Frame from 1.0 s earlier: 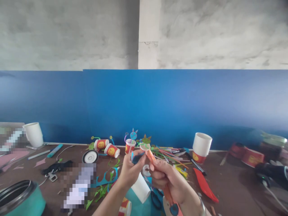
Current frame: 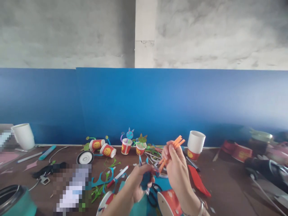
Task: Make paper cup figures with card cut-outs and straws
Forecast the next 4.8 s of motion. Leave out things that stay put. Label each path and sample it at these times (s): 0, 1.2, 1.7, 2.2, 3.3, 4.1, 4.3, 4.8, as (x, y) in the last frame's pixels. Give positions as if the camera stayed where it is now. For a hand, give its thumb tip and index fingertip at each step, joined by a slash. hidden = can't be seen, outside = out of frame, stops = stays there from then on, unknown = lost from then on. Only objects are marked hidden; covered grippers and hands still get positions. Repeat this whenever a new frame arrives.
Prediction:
bunch of orange straws: (171, 153) (160, 150) (164, 152) stops
blue card cut-out: (145, 176) (104, 155) (97, 159) (92, 197) (125, 173) (133, 203) (113, 177) (144, 187)
red paper cup: (170, 203) (170, 203) (163, 198) outside (157, 204) outside outside outside
red paper cup with slit side: (107, 205) (107, 205) (107, 205) (107, 205) (148, 196) (151, 206) (152, 204) (156, 204)
white paper cup: (136, 186) (136, 186) (136, 186) (136, 186) (134, 182) (145, 189) (144, 186) (150, 187)
left hand: (153, 165)/(153, 170) (104, 142)/(100, 149) (104, 165)/(104, 164) (104, 194)/(95, 205) (131, 179)/(125, 177) (143, 205)/(138, 215) (127, 171)/(127, 183) (142, 177)/(145, 183)
right hand: (170, 144)/(168, 146) (160, 150)/(159, 147) (167, 211)/(157, 188) outside/(136, 201) (153, 212)/(150, 184) (156, 213)/(147, 184) (159, 215)/(149, 181) (164, 211)/(151, 179)

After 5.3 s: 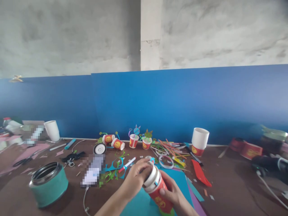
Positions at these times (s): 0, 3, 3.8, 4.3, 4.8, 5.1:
red paper cup with yellow logo: (109, 139) (109, 139) (108, 133) (144, 153) (148, 160) (149, 168)
green card animal head: (100, 140) (100, 140) (97, 129) (137, 137) (141, 145) (142, 148)
bunch of red, white and green straws: hidden hidden (106, 125) (150, 144) (149, 154) (149, 156)
left hand: (152, 167)/(156, 171) (92, 167)/(93, 165) (108, 128)/(106, 126) (137, 146)/(136, 142) (139, 148)/(139, 151) (136, 154)/(139, 151)
right hand: (161, 190)/(151, 170) (149, 153)/(147, 148) unknown

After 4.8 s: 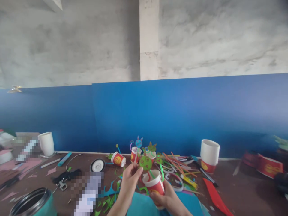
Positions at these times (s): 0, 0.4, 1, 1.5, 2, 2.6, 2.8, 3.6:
red paper cup with yellow logo: (155, 184) (157, 194) (158, 195) (151, 210) (156, 215) (165, 203) (162, 204) (163, 196)
green card animal head: (145, 162) (146, 166) (146, 171) hidden hidden (154, 171) (149, 174) hidden
bunch of red, white and green straws: (155, 174) (154, 177) (155, 179) (150, 191) (152, 188) (155, 185) (153, 188) (145, 187)
left hand: (143, 167)/(143, 169) (140, 174)/(143, 170) (137, 169)/(139, 170) (149, 173)/(149, 177) (151, 182)/(153, 186) (139, 169)/(140, 172) (152, 178)/(153, 182) unknown
right hand: (150, 192)/(149, 181) (156, 183)/(149, 192) (155, 188)/(150, 190) (151, 193)/(147, 183) (155, 186)/(151, 194) (169, 173)/(161, 177) (167, 177)/(159, 177) (160, 196)/(155, 191)

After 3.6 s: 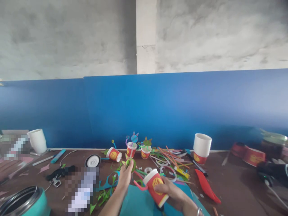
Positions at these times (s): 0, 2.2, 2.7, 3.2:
red paper cup with yellow logo: (156, 188) (156, 202) (165, 203) (177, 203)
green card animal head: hidden (142, 163) (138, 164) (124, 161)
bunch of red, white and green straws: (140, 180) (148, 192) (160, 185) (172, 177)
right hand: (154, 187)/(150, 183) (153, 166)/(149, 168) (146, 176)/(140, 167) (163, 153)/(161, 155)

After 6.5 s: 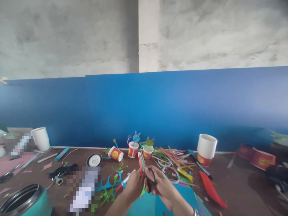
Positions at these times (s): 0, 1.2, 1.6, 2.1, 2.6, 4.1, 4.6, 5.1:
green card animal head: (143, 190) (146, 189) (147, 189) (144, 179) (141, 173) (143, 173) hidden hidden
bunch of red, white and green straws: (140, 167) (141, 172) (155, 178) (155, 184) (158, 186) hidden hidden hidden
black-handled scissors: (148, 174) (156, 202) stops
left hand: (149, 170)/(149, 180) (145, 165)/(147, 179) (152, 173)/(152, 182) (146, 165)/(147, 170) (141, 164)/(142, 170) (145, 168)/(144, 166) unknown
right hand: (144, 168)/(144, 173) (146, 187)/(150, 192) (149, 163)/(148, 172) (144, 172)/(148, 186) (151, 175)/(155, 180) (149, 162)/(145, 157) (137, 173)/(131, 172) (131, 164)/(128, 159)

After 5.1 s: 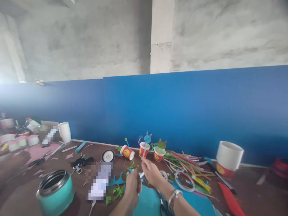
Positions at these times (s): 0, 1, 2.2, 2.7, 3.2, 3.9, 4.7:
black-handled scissors: (163, 205) (163, 205) (163, 205) (163, 205) (158, 196) (150, 181) (149, 183)
red paper cup with blue straws: (127, 152) (146, 166) (147, 191) (136, 174) (134, 176) (136, 176) (137, 179)
green card head with yellow ears: hidden (137, 147) (173, 180) (158, 192) (142, 204) stops
right hand: (143, 164)/(140, 159) (148, 175)/(152, 161) (170, 184)/(174, 189) unknown

